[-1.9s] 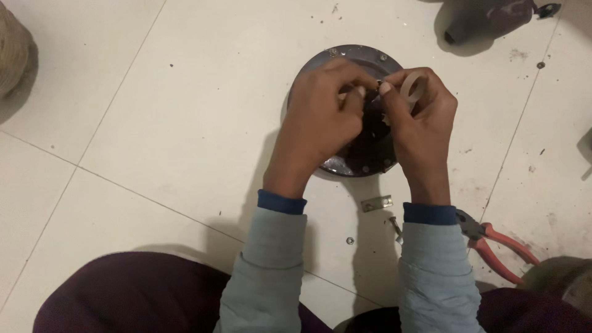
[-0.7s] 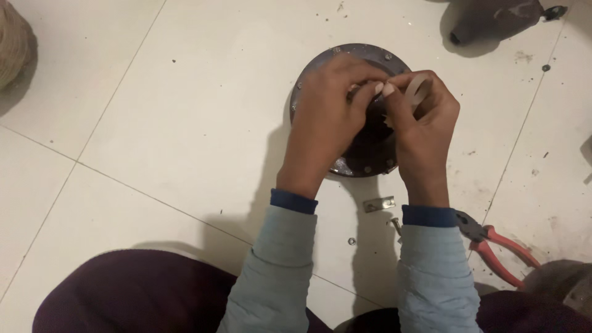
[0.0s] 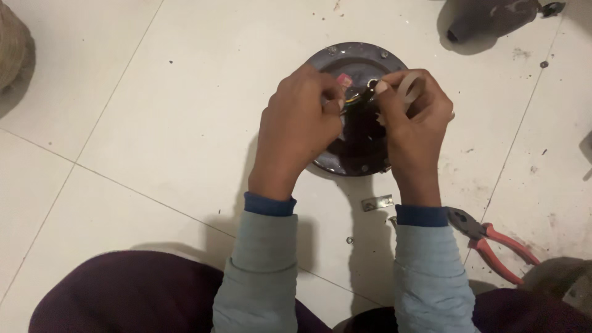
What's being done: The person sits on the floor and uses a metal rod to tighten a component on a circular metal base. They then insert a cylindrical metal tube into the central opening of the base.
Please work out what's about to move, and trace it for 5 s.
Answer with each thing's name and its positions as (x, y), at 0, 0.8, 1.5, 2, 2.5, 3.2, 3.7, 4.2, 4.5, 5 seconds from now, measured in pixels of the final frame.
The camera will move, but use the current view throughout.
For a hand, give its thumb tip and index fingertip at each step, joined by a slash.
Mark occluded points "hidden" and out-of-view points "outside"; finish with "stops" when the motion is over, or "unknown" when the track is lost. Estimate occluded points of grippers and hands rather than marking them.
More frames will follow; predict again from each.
white plastic connector bracket with ring: (405, 95) (415, 114) (401, 115) (382, 123) (386, 107) (382, 105) (382, 104) (384, 100) (385, 96) (392, 94)
left hand: (334, 100)/(338, 98) (375, 96)/(381, 85) (349, 106)/(345, 104) (353, 103)/(352, 95) (351, 91)/(355, 86) (359, 81)/(359, 69) (361, 77)/(358, 61) (369, 77)/(368, 64) (356, 81)/(371, 57) (376, 105)/(376, 78)
right hand: (383, 86)/(384, 88) (395, 107)/(393, 102) (398, 96)/(393, 106) (404, 90)/(389, 87) (407, 106)/(401, 90) (402, 106)/(392, 94) (400, 108)/(396, 92) (397, 104)/(396, 95) (404, 100)/(403, 90) (407, 96)/(411, 83)

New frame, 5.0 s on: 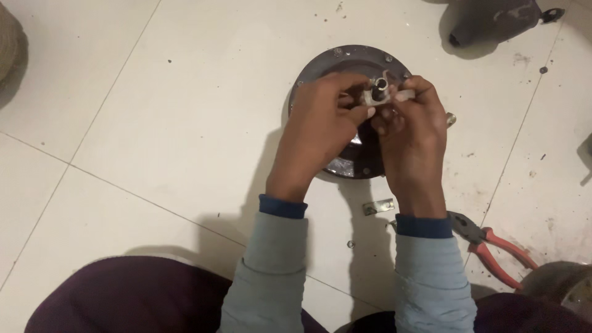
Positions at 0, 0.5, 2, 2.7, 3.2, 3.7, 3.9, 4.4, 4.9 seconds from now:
white plastic connector bracket with ring: (387, 97) (381, 96) (370, 97) (383, 90) (364, 88) (371, 97) (372, 97) (378, 81) (378, 78)
left hand: (370, 108)/(370, 80) (359, 100)/(362, 75) (358, 97)/(358, 76) (353, 92)/(354, 70) (359, 93)/(355, 77) (362, 95)/(361, 68) (358, 98)/(360, 72) (360, 83)/(359, 60) (361, 90)/(362, 59)
right hand: (401, 99)/(405, 85) (385, 95)/(391, 82) (378, 78)/(376, 71) (362, 73)/(362, 64) (386, 80)/(372, 71) (385, 76)/(378, 65) (392, 79)/(384, 66) (407, 82)/(395, 74) (403, 74)/(397, 64)

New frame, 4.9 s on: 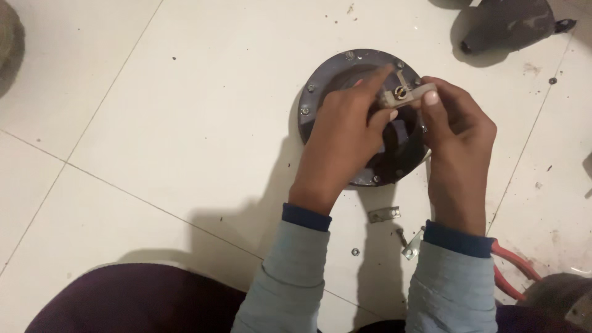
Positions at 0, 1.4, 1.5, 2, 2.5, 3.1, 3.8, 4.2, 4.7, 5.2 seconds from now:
left hand: (391, 107)/(393, 78) (390, 104)/(395, 84) (391, 105)/(396, 88) (389, 105)/(397, 89) (385, 108)/(393, 91) (389, 107)/(398, 93) (391, 103)/(397, 92) (392, 103)/(398, 92) (395, 102)/(399, 94) (392, 105)/(397, 87)
right hand: (432, 94)/(423, 82) (418, 118)/(413, 108) (414, 120)/(411, 108) (410, 114)/(408, 104) (408, 112)/(403, 113) (409, 113)/(405, 109) (416, 102)/(402, 119) (409, 110)/(411, 110) (413, 105)/(412, 115) (407, 110)/(409, 108)

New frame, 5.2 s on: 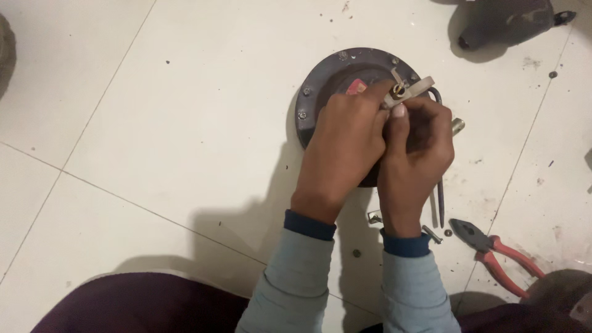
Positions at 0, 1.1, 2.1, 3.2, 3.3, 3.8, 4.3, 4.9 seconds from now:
white plastic connector bracket with ring: (410, 92) (407, 89) (409, 88) (407, 87) (406, 89) (406, 113) (392, 120) (407, 139)
left hand: (387, 106)/(392, 88) (386, 105)/(377, 99) (389, 105)/(384, 92) (388, 109)/(387, 89) (390, 111)/(390, 88) (398, 130)/(384, 95) (387, 133)/(374, 119) (378, 156)/(395, 139)
right hand: (403, 110)/(405, 108) (400, 110)/(402, 105) (407, 100)/(402, 111) (407, 104)/(407, 99) (408, 105)/(407, 102) (409, 131)/(411, 123) (393, 137)/(393, 134) (420, 147)/(414, 149)

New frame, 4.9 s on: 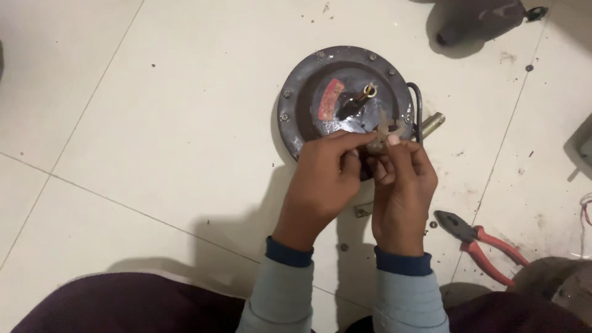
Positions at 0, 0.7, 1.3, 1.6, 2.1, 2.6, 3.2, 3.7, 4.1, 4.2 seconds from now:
white plastic connector bracket with ring: (385, 135) (396, 135) (403, 140) (407, 139) (402, 130) (385, 128) (377, 126) (376, 134) (368, 124) (368, 122)
left hand: (357, 153)/(372, 136) (364, 106)/(357, 90) (356, 108)/(359, 86) (351, 115)/(352, 98) (397, 166)/(402, 132) (384, 149)/(382, 130) (364, 150)/(363, 103) (363, 147)/(351, 85) (356, 126)/(356, 96) (354, 120)/(354, 94)
right hand: (398, 143)/(393, 144) (406, 144)/(400, 129) (413, 150)/(400, 140) (414, 149)/(404, 138) (400, 139)/(393, 138) (398, 145)/(386, 131) (372, 145)/(372, 140) (367, 148)/(382, 118) (365, 133)/(380, 121) (366, 129)/(380, 117)

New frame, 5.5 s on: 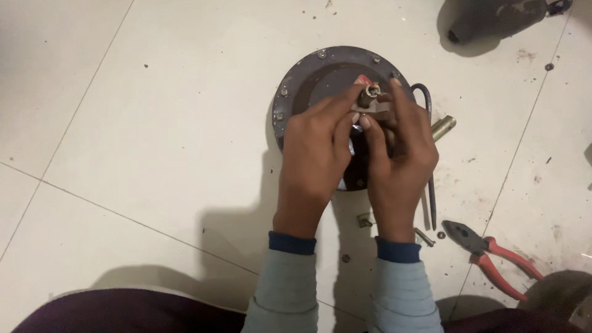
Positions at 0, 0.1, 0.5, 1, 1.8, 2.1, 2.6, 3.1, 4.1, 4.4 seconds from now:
right hand: (366, 118)/(395, 79) (366, 119)/(403, 92) (364, 120)/(369, 114) (361, 121)/(366, 116) (359, 120)/(364, 121) stops

